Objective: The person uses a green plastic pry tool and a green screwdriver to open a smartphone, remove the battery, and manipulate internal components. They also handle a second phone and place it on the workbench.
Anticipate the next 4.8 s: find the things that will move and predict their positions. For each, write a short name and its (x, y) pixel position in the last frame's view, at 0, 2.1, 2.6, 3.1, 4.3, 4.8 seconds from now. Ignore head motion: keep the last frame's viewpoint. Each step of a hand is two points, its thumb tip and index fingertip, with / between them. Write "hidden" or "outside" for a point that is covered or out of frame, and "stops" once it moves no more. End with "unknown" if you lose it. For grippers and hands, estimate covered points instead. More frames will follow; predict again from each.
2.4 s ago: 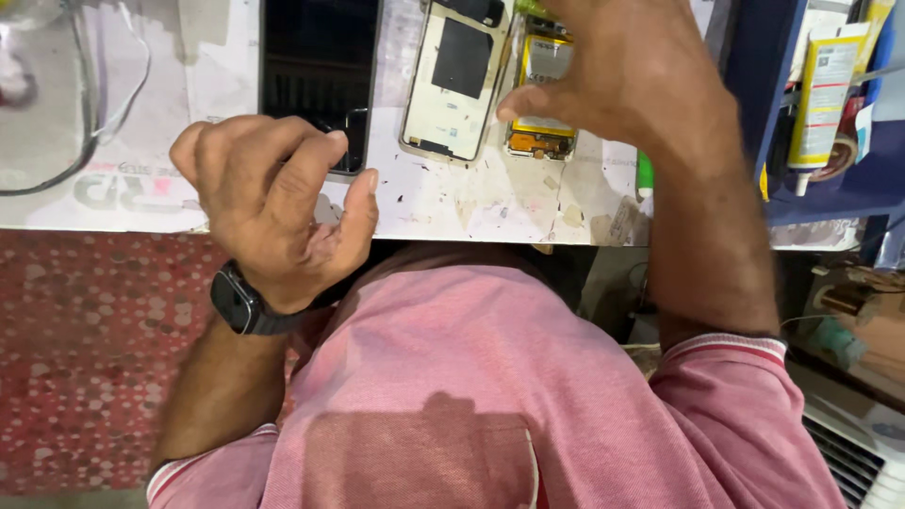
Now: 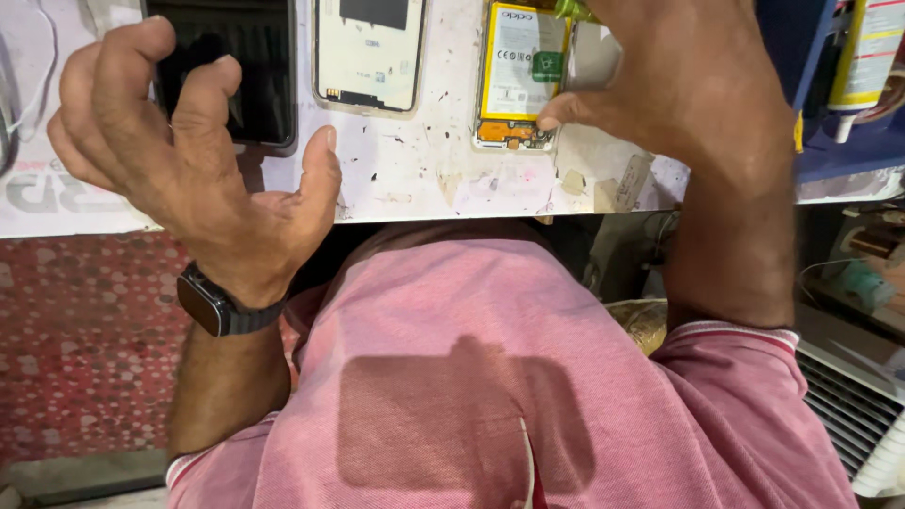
left hand: (312, 143)/(239, 74) (483, 155)/(438, 54) (512, 440)/(557, 369) (472, 180)/(431, 29) (520, 86)/(546, 14) (520, 89)/(549, 19)

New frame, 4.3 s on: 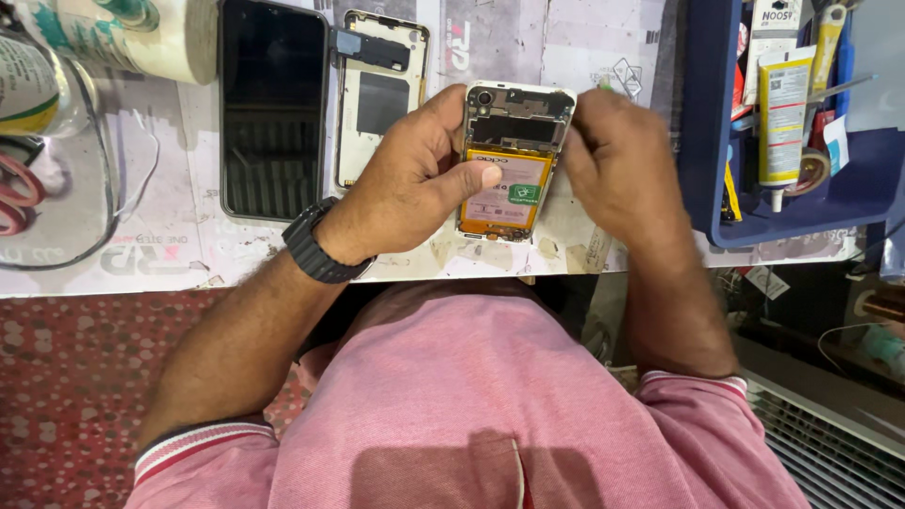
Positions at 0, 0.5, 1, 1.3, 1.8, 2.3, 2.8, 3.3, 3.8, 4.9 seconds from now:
opened smartphone with yellow-edged battery: (511, 160) (512, 163) (517, 159) (497, 165) (488, 164) stops
metallic green screwdriver: (605, 82) (622, 92) (610, 90) (570, 94) (568, 79) (596, 83) (588, 80) (590, 80) (565, 94) (577, 82)
left hand: (498, 169)/(512, 122) (499, 172)/(516, 124) (487, 176)/(459, 93) (498, 249)/(488, 192) (489, 242)/(483, 185) (479, 252)/(479, 188) (482, 252)/(478, 188) (478, 254)/(477, 190) (479, 253)/(476, 191) (481, 252)/(484, 184)
right hand: (563, 119)/(579, 127) (625, 95)/(602, 91) (548, 120)/(557, 92) (512, 125)/(523, 101) (543, 95)/(548, 97) (582, 87)/(651, 53) (576, 86)/(643, 51) (584, 89)/(642, 51) (560, 94)/(594, 71) (575, 93)/(594, 66)

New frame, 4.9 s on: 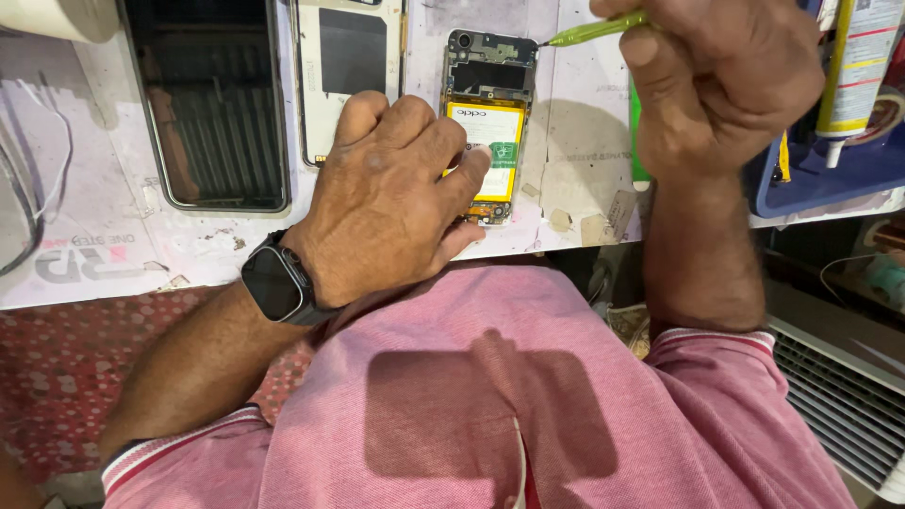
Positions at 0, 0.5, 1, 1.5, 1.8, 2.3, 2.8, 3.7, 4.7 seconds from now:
opened smartphone with yellow-edged battery: (485, 127) (486, 129) (485, 130) (485, 131) (485, 130) (483, 133) (481, 130) (465, 132) (465, 132)
metallic green screwdriver: (611, 25) (604, 30) (598, 38) (599, 28) (597, 38) (595, 44) (620, 28) (576, 24) (573, 28)
left hand: (479, 237)/(482, 156) (479, 239)/(480, 157) (479, 241)/(479, 159) (474, 243)/(479, 158) (473, 240)/(477, 159) (472, 241)/(475, 162) (478, 241)/(476, 165) (355, 103)/(359, 86) (408, 128)/(402, 125)
right hand: (606, 42)/(638, 3) (602, 41)/(640, 0) (598, 40)/outside (587, 49)/outside (589, 42)/outside (586, 47)/(630, 1) (628, 23)/outside (585, 26)/outside (594, 13)/outside

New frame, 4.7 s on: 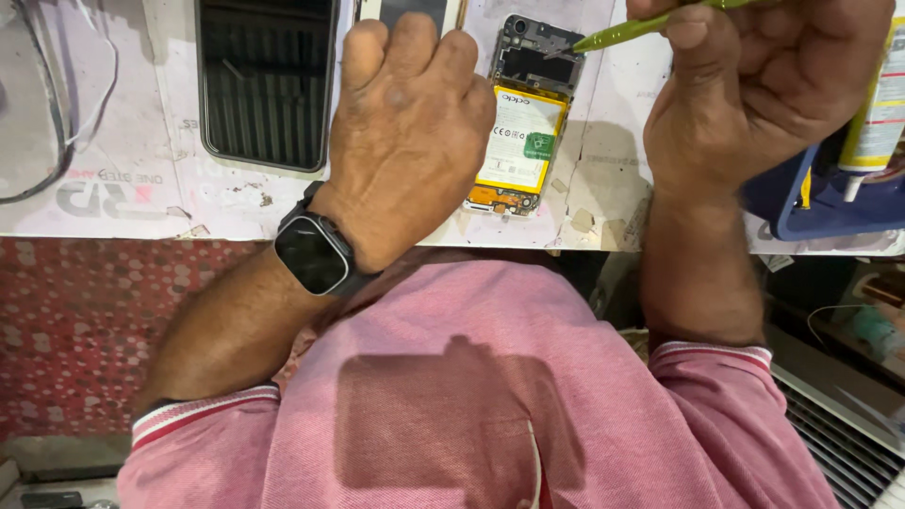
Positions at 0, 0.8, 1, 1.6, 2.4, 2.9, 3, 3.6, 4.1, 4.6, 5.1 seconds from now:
metallic green screwdriver: (659, 23) (656, 11) (676, 2) outside outside (621, 12) (621, 0) (633, 1) outside (622, 8) outside
left hand: (466, 108)/(459, 105) (461, 91)/(447, 96) (420, 69)/(412, 85) (499, 139)/(503, 113) (501, 143)/(507, 99) (502, 143)/(502, 102) (505, 153)/(504, 98) (513, 157)/(507, 84) (509, 157)/(504, 80) stops
right hand: (682, 11)/outside outside outside outside outside (625, 20)/outside (621, 17)/outside (636, 3)/outside (632, 13)/outside stops

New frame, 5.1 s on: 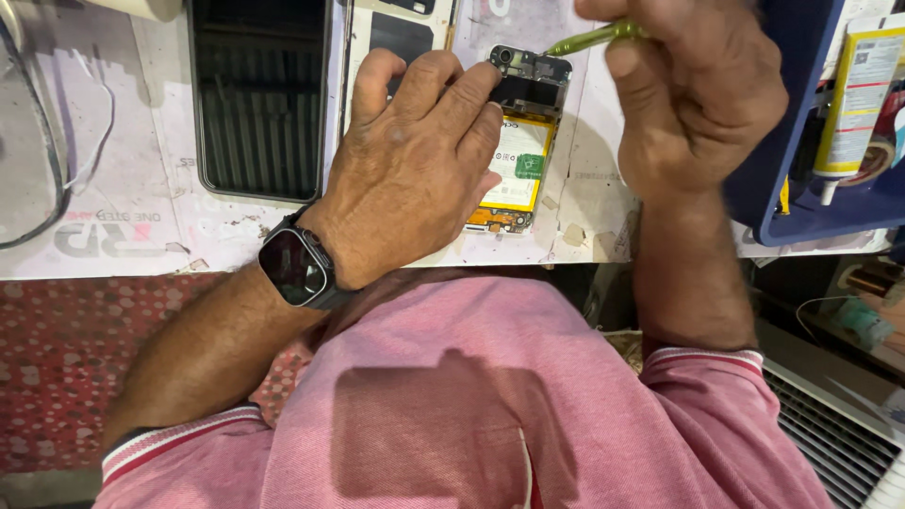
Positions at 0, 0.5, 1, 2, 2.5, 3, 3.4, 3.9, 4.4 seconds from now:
metallic green screwdriver: (600, 35) (592, 39) (597, 31) (592, 79) (616, 38) (578, 28) (570, 25) (555, 41) (561, 44)
left hand: (491, 179)/(484, 110) (483, 177)/(482, 106) (483, 177)/(483, 108) (471, 125)/(473, 96) (405, 96)/(415, 86) (467, 139)/(472, 121) (479, 161)/(473, 126) (472, 155)/(468, 131) (465, 152)/(469, 133)
right hand: (598, 47)/(624, 4) (592, 39)/outside (598, 35)/outside (616, 80)/(688, 24) (623, 37)/outside (587, 21)/outside (576, 24)/outside (554, 46)/outside (566, 46)/(609, 3)

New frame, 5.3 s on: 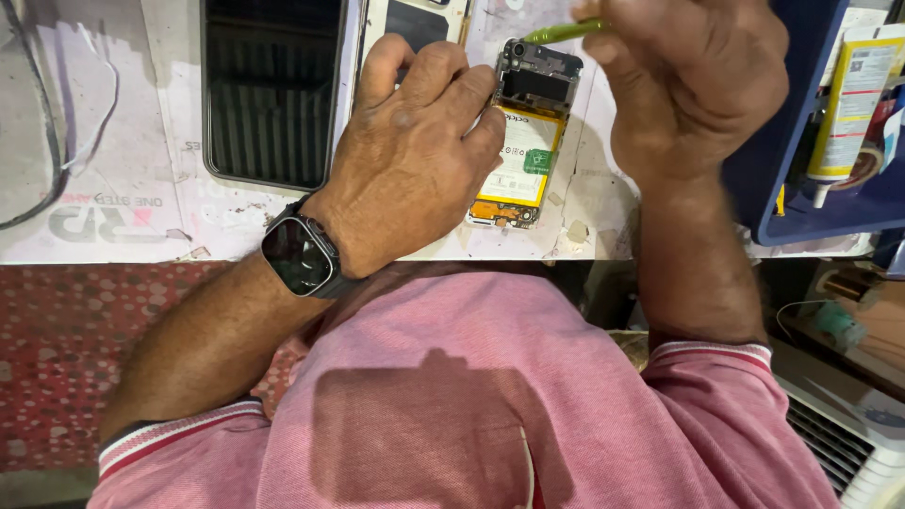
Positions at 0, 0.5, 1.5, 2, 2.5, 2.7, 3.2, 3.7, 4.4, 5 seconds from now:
metallic green screwdriver: (571, 30) (576, 23) (570, 36) (573, 36) (569, 36) (576, 32) (580, 25) (612, 36) (600, 36) (586, 33)
left hand: (488, 151)/(485, 121) (489, 154)/(488, 119) (491, 153)/(487, 123) (489, 146)/(487, 123) (492, 149)/(489, 121) (490, 150)/(487, 123) (491, 154)/(487, 128) (480, 113)/(469, 78) (429, 88)/(444, 71) (489, 143)/(483, 120)
right hand: (580, 52)/(616, 6) (579, 34)/outside (580, 47)/(609, 4) (568, 53)/(608, 2) (574, 49)/outside (576, 51)/outside (597, 21)/outside (635, 44)/outside (622, 23)/outside (599, 22)/outside

